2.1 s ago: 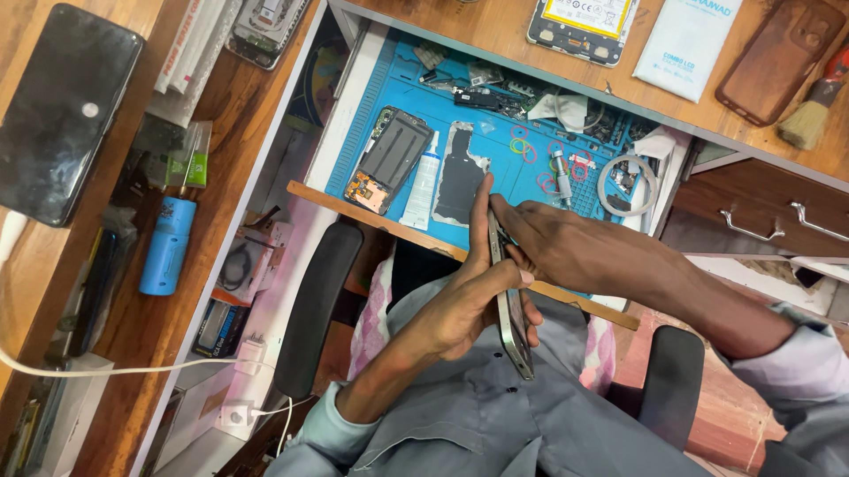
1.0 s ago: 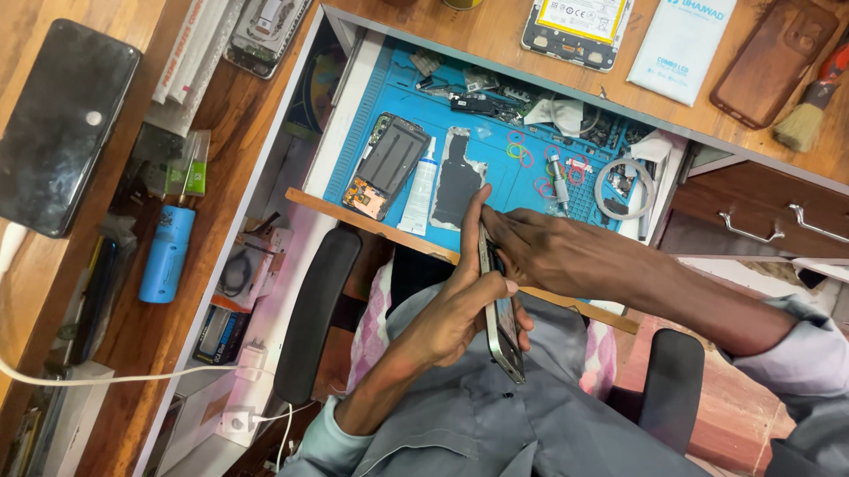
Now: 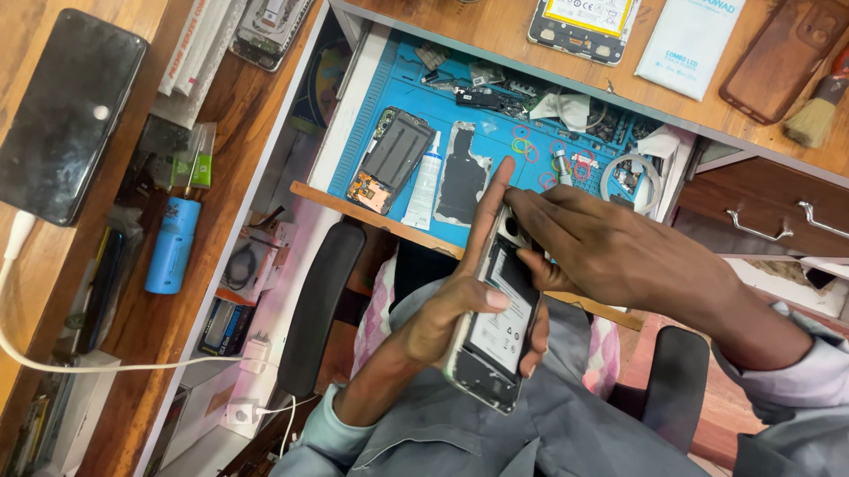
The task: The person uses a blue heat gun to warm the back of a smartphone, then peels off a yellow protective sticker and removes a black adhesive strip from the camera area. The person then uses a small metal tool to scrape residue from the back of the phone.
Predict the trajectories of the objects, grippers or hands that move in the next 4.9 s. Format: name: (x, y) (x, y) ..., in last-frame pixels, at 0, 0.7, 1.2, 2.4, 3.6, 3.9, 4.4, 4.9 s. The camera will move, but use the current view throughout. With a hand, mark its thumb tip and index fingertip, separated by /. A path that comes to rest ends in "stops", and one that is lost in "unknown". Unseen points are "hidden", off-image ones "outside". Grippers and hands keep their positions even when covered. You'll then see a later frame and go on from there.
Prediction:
smartphone with exposed battery: (500, 307) (498, 301) (510, 297) (512, 295) (493, 301) (489, 296) (503, 299) (502, 302)
left hand: (497, 303)/(506, 172) (507, 326)/(499, 168) (529, 328)/(509, 166) (525, 323)/(505, 172) (472, 301)/(512, 185) (478, 295)/(513, 190) (505, 299)/(510, 180) (497, 310)/(509, 196)
right hand: (522, 262)/(513, 191) (521, 271)/(524, 183) (519, 263)/(530, 195) (527, 269)/(523, 189) (537, 272)/(527, 192) (536, 267)/(530, 191) (542, 257)/(515, 182) (538, 272)/(516, 190)

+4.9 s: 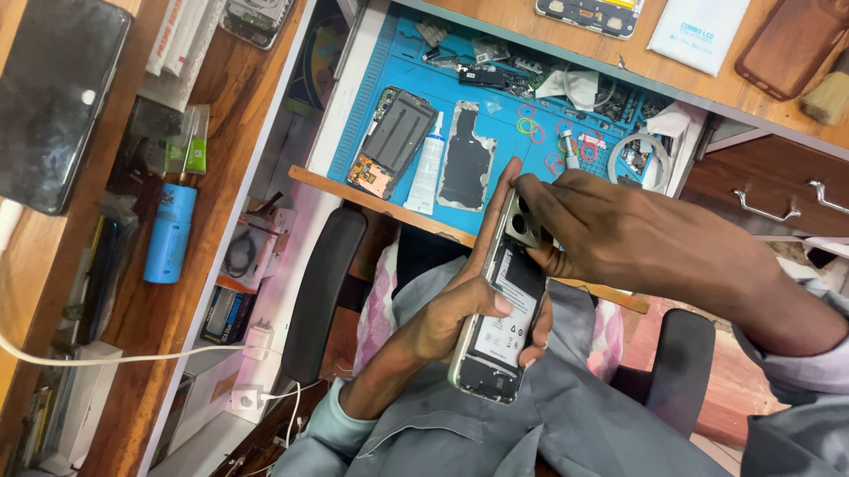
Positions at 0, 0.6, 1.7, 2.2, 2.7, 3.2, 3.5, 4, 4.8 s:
smartphone with exposed battery: (503, 294) (511, 285) (547, 259) (571, 241) (559, 244) (548, 252) (536, 257) stops
camera cover plate with two holes: (524, 221) (523, 212) (530, 206) (560, 176) (553, 185) hidden hidden hidden hidden
left hand: (498, 303)/(511, 182) (493, 300)/(512, 155) (588, 265)/(598, 232) (544, 253)/(523, 242) (559, 217)/(551, 146) (546, 221)/(545, 155) (533, 222)/(531, 164) (528, 230)/(533, 170) (533, 215)/(526, 175)
right hand: (540, 262)/(518, 176) (564, 250)/(572, 171) (575, 207)/(572, 198) (626, 189)/(612, 225) (593, 209)/(590, 195) (570, 224)/(580, 205) (548, 236)/(565, 216) (540, 242)/(560, 214) (543, 237)/(556, 212)

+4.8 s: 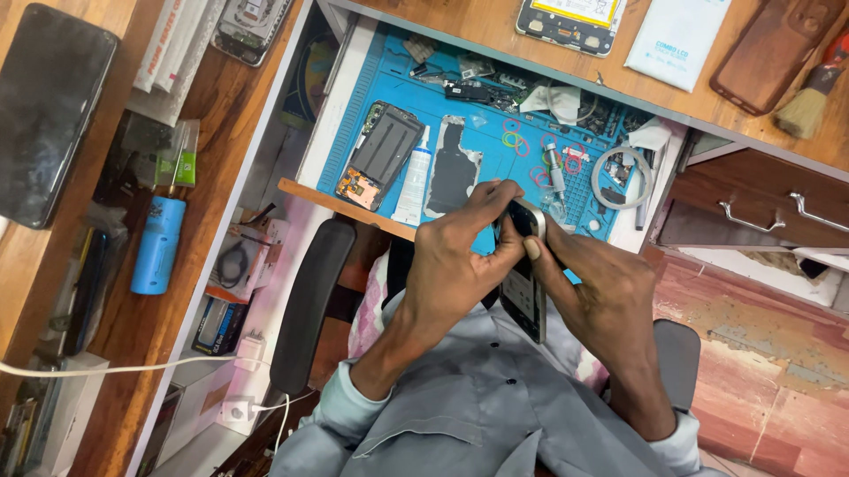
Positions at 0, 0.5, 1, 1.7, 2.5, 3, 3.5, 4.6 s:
smartphone with exposed battery: (524, 269) (519, 265) (516, 264) (541, 251) (547, 258) (547, 251) (633, 226) (555, 238)
camera cover plate with two holes: hidden hidden hidden (525, 201) (500, 198) (492, 191) (422, 168) (457, 160)
left hand: (521, 224)/(515, 186) (511, 227)/(512, 180) (501, 216)/(508, 182) (517, 210)/(497, 164) (496, 201)/(498, 163) (481, 190)/(484, 158) (414, 161)/(395, 130) (556, 212)/(526, 141)
right hand: (532, 246)/(544, 222) (527, 244)/(541, 220) (519, 247)/(535, 224) (581, 221)/(581, 209) (595, 212)/(588, 203) (601, 214)/(591, 202) (697, 202)/(665, 196) (610, 195)/(592, 175)

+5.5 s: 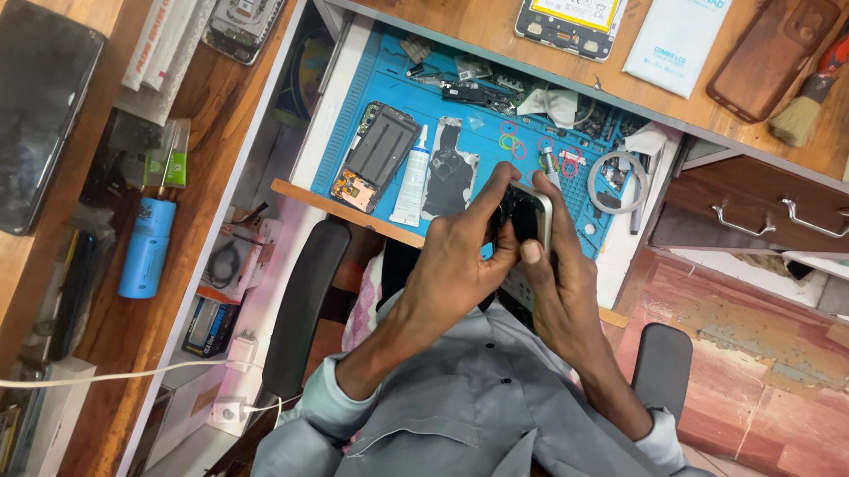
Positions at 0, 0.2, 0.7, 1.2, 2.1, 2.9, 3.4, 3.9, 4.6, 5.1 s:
smartphone with exposed battery: (525, 252) (523, 255) (527, 257) (535, 256) (524, 258) (564, 281) (560, 279) (556, 280) (557, 285) (568, 269)
left hand: (513, 230)/(505, 165) (512, 235)/(504, 165) (514, 238)/(508, 165) (531, 216)/(531, 167) (514, 236)/(515, 184) (531, 239)/(533, 175) (552, 253)/(542, 165) (541, 254)/(533, 188) (542, 260)/(526, 190) (541, 278)/(530, 170)
right hand: (527, 241)/(546, 181) (525, 247)/(544, 183) (528, 246)/(547, 182) (552, 241)/(564, 181) (520, 253)/(532, 195) (626, 244)/(598, 178) (673, 239)/(589, 171) (645, 236)/(592, 165) (609, 243)/(582, 167) (625, 221)/(588, 148)

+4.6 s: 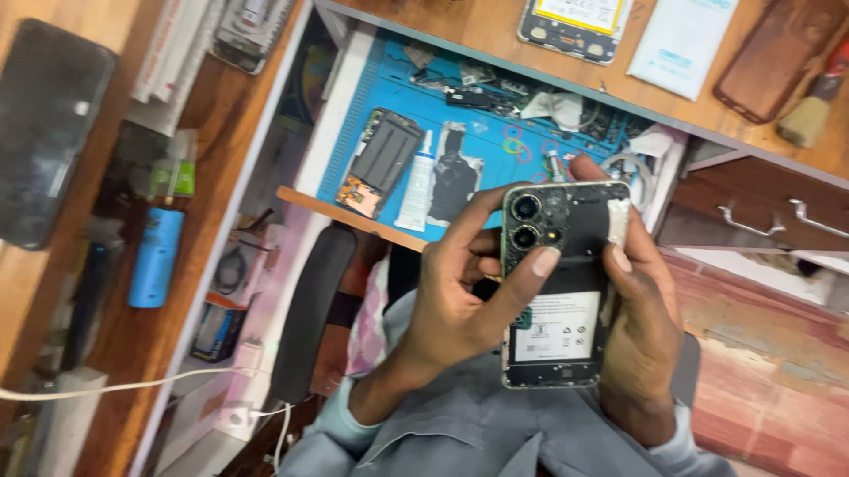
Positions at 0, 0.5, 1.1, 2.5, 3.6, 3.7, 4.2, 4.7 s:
smartphone with exposed battery: (561, 285) (573, 270) (559, 257) (480, 259) (508, 259) (513, 263) (496, 251) (498, 248)
left hand: (547, 260)/(530, 187) (546, 278)/(536, 167) (550, 244)/(536, 160) (478, 214)/(490, 170) (520, 225)/(524, 187) (517, 225)/(526, 184) (500, 212)/(503, 181) (498, 209)/(500, 179)
right hand: (616, 244)/(588, 165) (633, 222)/(594, 146) (643, 203)/(585, 150) (563, 237)/(561, 228) (556, 242)/(564, 228) (564, 246)/(568, 237) (609, 236)/(611, 230) (612, 193)/(620, 180)

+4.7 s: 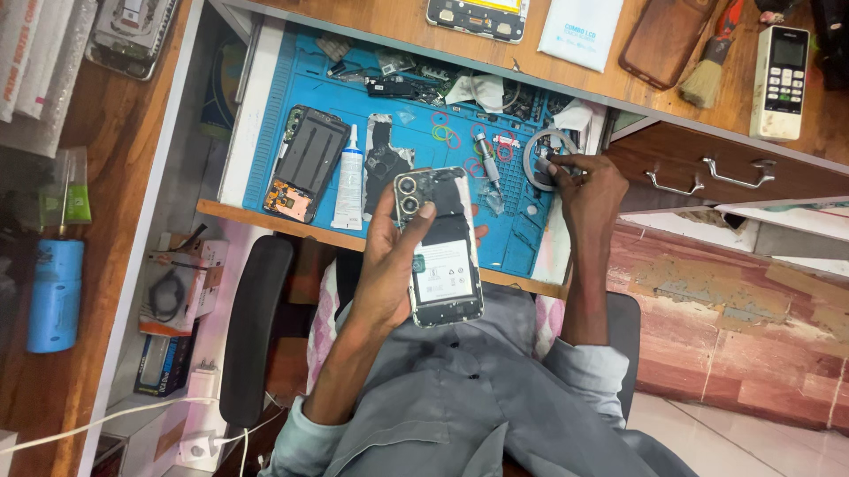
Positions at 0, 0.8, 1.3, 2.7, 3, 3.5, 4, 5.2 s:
smartphone with exposed battery: (439, 246) (417, 258) (421, 273) (504, 221) (509, 194) (461, 189) stops
small silver screwdriver: (487, 156) (487, 156) (487, 156) (487, 156) (487, 156) (487, 156) (487, 156) (576, 116)
left hand: (430, 208)/(430, 176) (353, 188)/(414, 156) (346, 196)/(424, 174) (436, 338)/(427, 312) (421, 321)/(403, 300) (295, 259)/(304, 239) (449, 230)/(438, 176) (481, 225)/(448, 162)
right hand: (552, 169)/(557, 156) (486, 165)/(488, 149) (441, 253)/(431, 220) (508, 187)/(518, 147) (522, 163)/(529, 126) (459, 159)/(472, 142) (459, 165)/(478, 139) (558, 120)/(585, 120)

